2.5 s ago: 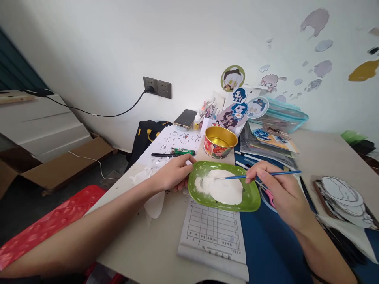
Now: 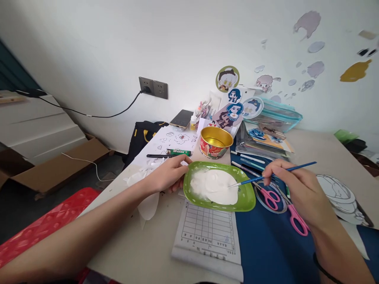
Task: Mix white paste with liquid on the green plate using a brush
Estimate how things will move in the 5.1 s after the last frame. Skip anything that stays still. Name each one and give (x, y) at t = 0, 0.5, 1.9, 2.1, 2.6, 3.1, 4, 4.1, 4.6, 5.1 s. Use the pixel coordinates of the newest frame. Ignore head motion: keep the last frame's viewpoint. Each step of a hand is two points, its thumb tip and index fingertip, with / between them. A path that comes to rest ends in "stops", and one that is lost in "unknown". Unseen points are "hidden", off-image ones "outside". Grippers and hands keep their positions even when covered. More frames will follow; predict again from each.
blue paintbrush: (271, 174) (245, 176) (257, 177) (266, 170) (259, 177) (246, 174) (258, 178) (267, 177) (261, 178) (268, 178)
right hand: (271, 164)/(266, 181) (252, 169)/(243, 183) (262, 167)/(255, 181) (267, 165)/(260, 177) (265, 169)/(258, 182) (253, 168)/(244, 179) (265, 168)/(257, 182) (267, 167)/(261, 183) (269, 169)/(262, 182) (270, 167)/(265, 181)

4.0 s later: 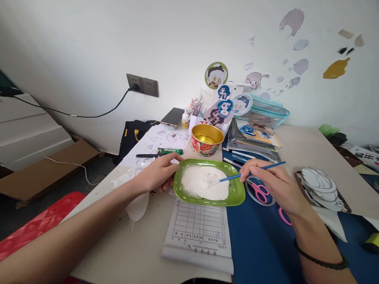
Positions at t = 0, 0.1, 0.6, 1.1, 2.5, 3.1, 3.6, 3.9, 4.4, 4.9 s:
blue paintbrush: (247, 174) (255, 172) (249, 174) (256, 173) (245, 174) (248, 172) (250, 173) (242, 173) (229, 169) (236, 168)
right hand: (253, 164)/(246, 177) (254, 163)/(249, 178) (256, 164)/(251, 178) (257, 162)/(254, 177) (247, 163)/(241, 176) (254, 162)/(248, 173) (256, 163)/(249, 174) (249, 165)/(243, 176) (234, 163)/(225, 171) (243, 161)/(235, 171)

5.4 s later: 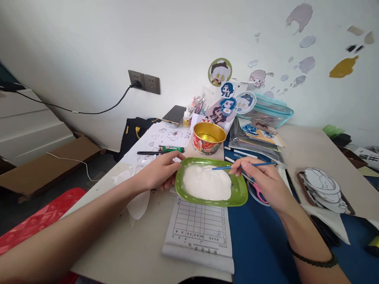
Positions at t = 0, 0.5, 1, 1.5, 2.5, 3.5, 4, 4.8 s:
blue paintbrush: (238, 167) (252, 167) (243, 168) (251, 170) (237, 169) (238, 171) (236, 171) (241, 166)
right hand: (244, 161)/(236, 172) (256, 161)/(248, 169) (248, 166)/(238, 168) (250, 167)/(244, 176) (242, 165)/(233, 170) (244, 166)/(236, 170) (243, 166)/(234, 171) (240, 166)/(232, 171)

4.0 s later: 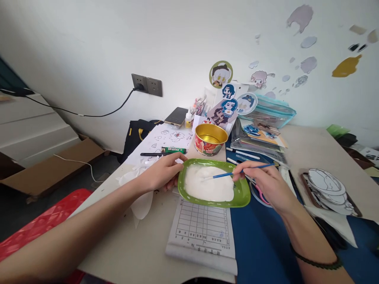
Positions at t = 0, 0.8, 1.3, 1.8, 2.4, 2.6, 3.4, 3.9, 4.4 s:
blue paintbrush: (238, 172) (243, 168) (241, 168) (249, 168) (247, 175) (244, 179) (225, 165) (224, 160) (221, 156)
right hand: (244, 167)/(235, 172) (242, 168)/(234, 173) (243, 168)/(235, 172) (258, 165)/(250, 169) (246, 173)/(236, 183) (248, 167)/(235, 183) (245, 147)/(234, 160) (242, 141)/(234, 154) (221, 142)/(216, 157)

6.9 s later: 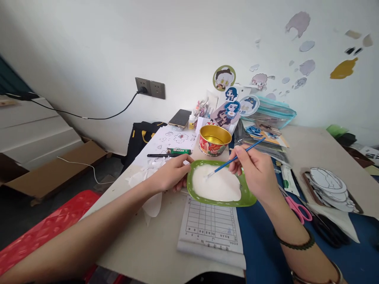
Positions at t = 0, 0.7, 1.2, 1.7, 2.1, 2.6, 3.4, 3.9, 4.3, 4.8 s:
blue paintbrush: (235, 159) (231, 152) (235, 157) (259, 154) (261, 158) (274, 161) (272, 165) (265, 169) (265, 158) (266, 161)
left hand: (191, 168)/(195, 168) (192, 167)/(195, 167) (191, 168)/(194, 167) (193, 168)/(196, 166) (193, 167)/(196, 164) (192, 169)/(194, 159) stops
right hand: (234, 146)/(227, 158) (235, 147)/(228, 158) (237, 148)/(230, 159) (259, 141)/(253, 155) (266, 143)/(259, 157) (276, 146)/(268, 160) (273, 151)/(265, 166) (268, 155)/(259, 170) (271, 149)/(261, 160) (270, 148)/(262, 160)

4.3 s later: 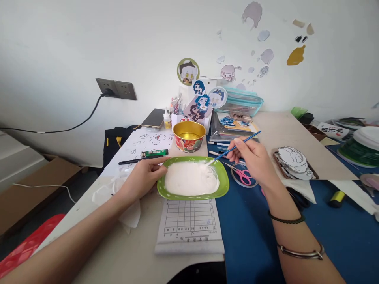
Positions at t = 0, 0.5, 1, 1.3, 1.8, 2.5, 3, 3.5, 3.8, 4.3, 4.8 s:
blue paintbrush: (233, 148) (234, 151) (228, 160) (241, 155) (227, 159) (234, 151) (229, 149) (229, 153) (230, 149) (231, 151) (227, 155)
right hand: (236, 139)/(230, 151) (234, 138)/(231, 151) (233, 146)/(228, 160) (238, 142)/(234, 157) (233, 143)/(229, 157) (235, 138)/(232, 153) stops

